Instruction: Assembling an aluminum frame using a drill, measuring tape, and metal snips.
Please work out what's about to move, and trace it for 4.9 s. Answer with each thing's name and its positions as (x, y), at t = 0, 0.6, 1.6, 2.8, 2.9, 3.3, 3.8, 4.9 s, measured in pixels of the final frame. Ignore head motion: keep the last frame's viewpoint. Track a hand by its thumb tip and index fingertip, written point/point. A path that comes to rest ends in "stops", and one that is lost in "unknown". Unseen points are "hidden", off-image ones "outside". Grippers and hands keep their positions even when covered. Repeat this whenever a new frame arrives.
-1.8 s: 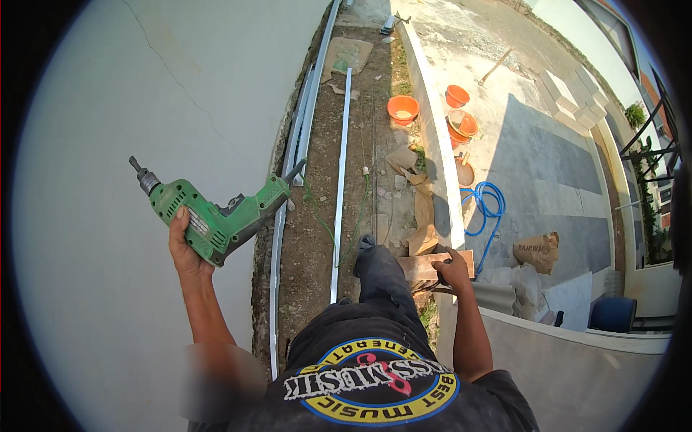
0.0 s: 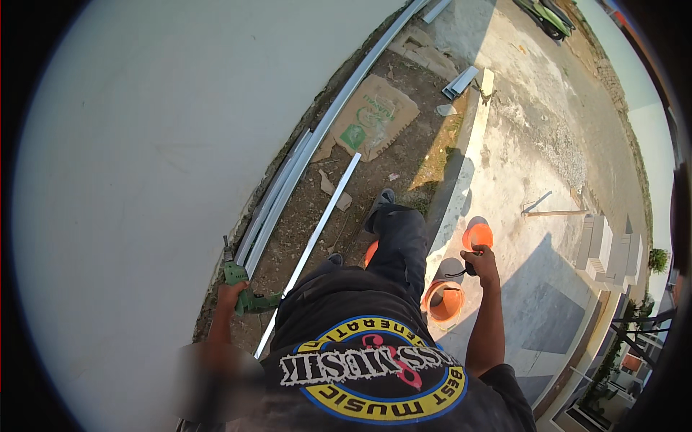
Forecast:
green corded electric drill: (242, 292) (303, 258) (363, 235) (360, 240) (361, 241) hidden hidden hidden
yellow and black measuring tape: (471, 266) hidden hidden hidden hidden (390, 113) stops
long aluminum channel: (330, 117) (330, 117) (330, 117) (321, 130) (329, 121) (362, 90) (376, 86) (369, 82)
left hand: (246, 285)/(243, 286) (295, 244)/(296, 250) (355, 212)/(355, 219) (362, 231)/(368, 233) (365, 231)/(375, 238) (344, 243)/(347, 246) (306, 218)/(317, 221) (317, 196)/(319, 194)
right hand: (463, 255)/(472, 250) (457, 120)/(461, 111) (421, 103)/(417, 94) (341, 114)/(326, 108) (343, 112)/(329, 107) (368, 72)/(365, 69) (357, 117)/(347, 114) (357, 105)/(346, 101)

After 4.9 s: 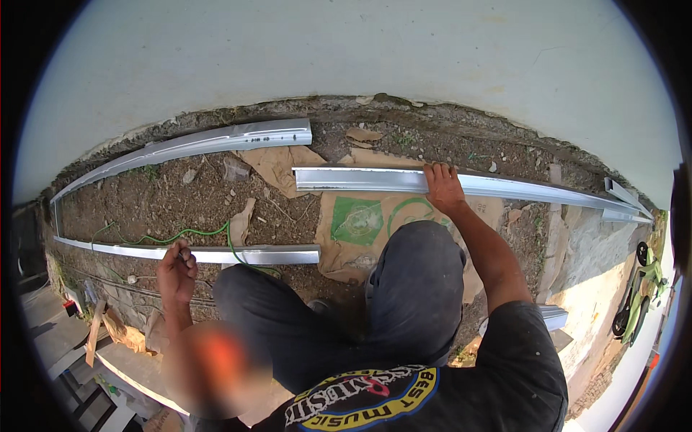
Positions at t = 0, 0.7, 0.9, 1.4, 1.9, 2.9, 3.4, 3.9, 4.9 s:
long aluminum channel: (487, 187) (535, 195) stops
short aluminum channel piece: (552, 319) (552, 319) (552, 319) (544, 323) (544, 320) (543, 322) (544, 332) (607, 236) (208, 81)
left hand: (174, 244)/(181, 244) (207, 210)/(215, 212) (246, 181)/(253, 175) (244, 159)/(251, 160) (179, 164)/(183, 164) (190, 195)/(195, 199) (191, 211)/(199, 205) (192, 220)/(201, 222) (176, 169)/(190, 168)
right hand: (430, 188)/(426, 164) (480, 242)/(493, 226) (470, 294)/(483, 284) (520, 326)/(523, 334) (527, 322)/(528, 328) (520, 325)/(517, 328) (533, 325)/(529, 321) (532, 298)/(570, 285) (269, 189)/(253, 96)

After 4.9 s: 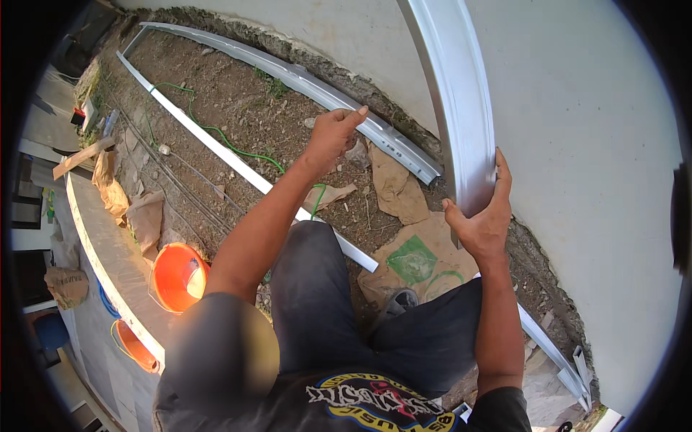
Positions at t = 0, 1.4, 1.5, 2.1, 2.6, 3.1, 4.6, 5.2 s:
short aluminum channel piece: (460, 103) (462, 141) (448, 132) (405, 125) (404, 136) (335, 184) (362, 196) (359, 196)
left hand: (363, 118)/(366, 127) (328, 208)/(310, 206) (317, 210)/(305, 211) (236, 276)/(238, 282) (244, 270)/(238, 282) (330, 163)/(327, 189) (388, 188)/(359, 186) (386, 184)/(360, 183)
right hand: (452, 204)/(496, 152) (450, 214)/(492, 164) (441, 206)/(480, 155) (410, 199)/(441, 148) (405, 205)/(441, 147) (362, 243)/(371, 187) (350, 224)/(381, 203) (346, 222)/(378, 200)

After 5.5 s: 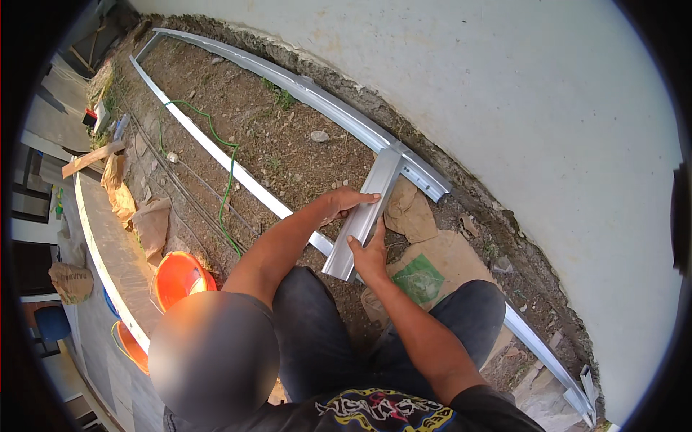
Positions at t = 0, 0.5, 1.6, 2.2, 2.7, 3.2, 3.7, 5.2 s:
short aluminum channel piece: (364, 214) (364, 211) (367, 212) (364, 213) (359, 210) (344, 202) (351, 201) (356, 197)
aluminum frame with two long rails: (238, 173) (238, 173) (238, 173) (246, 178) (240, 178) (229, 191) (233, 186) (234, 184)
left hand: (380, 197)/(361, 212) (376, 202)/(355, 202) (379, 194)/(356, 201) (309, 210)/(289, 228) (292, 217)/(288, 227) (273, 228)/(269, 237) (282, 223)/(279, 230) (287, 222)/(286, 234)
right hand: (349, 238)/(383, 220) (339, 224)/(376, 215) (346, 223)/(378, 211) (347, 212)/(379, 207) (344, 206)/(370, 202) (339, 201)/(374, 199) (342, 211)/(362, 206) (337, 200)/(361, 198)

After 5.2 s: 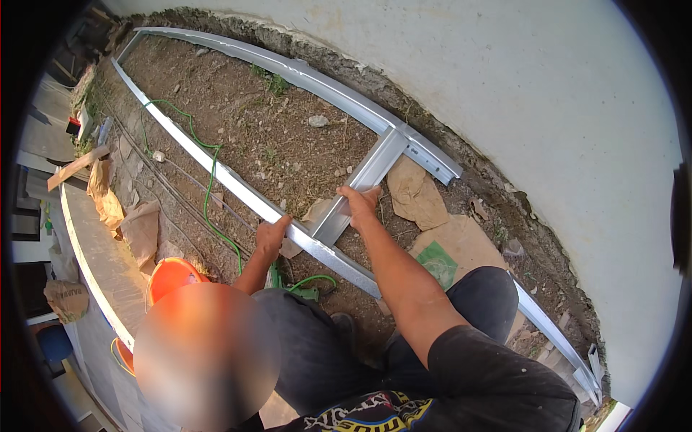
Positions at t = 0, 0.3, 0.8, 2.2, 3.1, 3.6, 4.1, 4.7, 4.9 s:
aluminum frame with two long rails: (227, 178) (227, 178) (228, 177) (231, 179) (228, 177) (240, 181) (242, 176) (237, 184) (237, 184)
left hand: (288, 216)/(287, 229) (289, 217)/(288, 229) (289, 217)/(287, 226) (290, 216)/(287, 229) (292, 215)/(287, 231) (290, 214)/(281, 235) (281, 206)/(271, 222) stops
right hand: (340, 188)/(365, 186) (341, 189)/(365, 184) (338, 179)/(383, 182) (348, 191)/(372, 182) (355, 191)/(382, 180) (431, 164)/(439, 151) (415, 166)/(432, 155) (337, 201)/(371, 182) (342, 193)/(377, 196)

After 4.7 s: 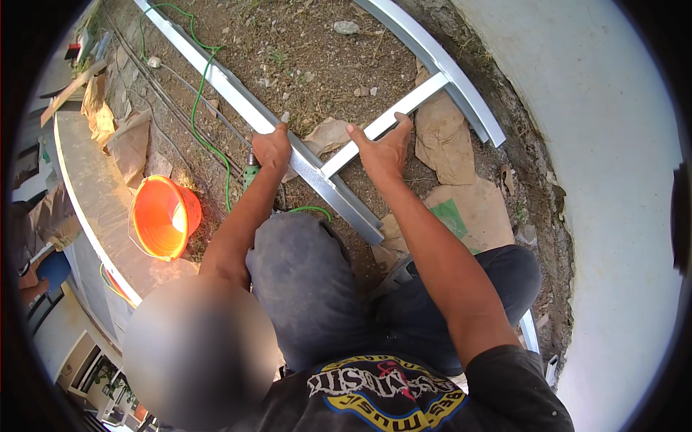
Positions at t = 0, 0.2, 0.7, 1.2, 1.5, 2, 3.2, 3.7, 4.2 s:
green corded electric drill: (251, 176) (251, 176) (251, 176) (251, 176) (251, 176) (251, 176) (240, 224) (223, 238) hidden
aluminum frame with two long rails: (232, 92) (232, 91) (232, 90) (226, 89) (222, 92) (218, 86) stops
left hand: (284, 124)/(270, 129) (281, 125)/(271, 132) (281, 123)/(271, 132) (284, 126)/(276, 133) (259, 123)/(268, 137) (203, 195)/(210, 188) (250, 216)/(231, 222) (242, 180)/(229, 174) (311, 124)/(294, 121)
right hand: (350, 127)/(397, 113) (358, 119)/(400, 130) (345, 135)/(371, 133) (349, 136)/(377, 132) (369, 136)/(410, 133) (511, 131)/(516, 106) (565, 238)/(570, 225) (519, 330)/(529, 325) (429, 380)/(431, 382)

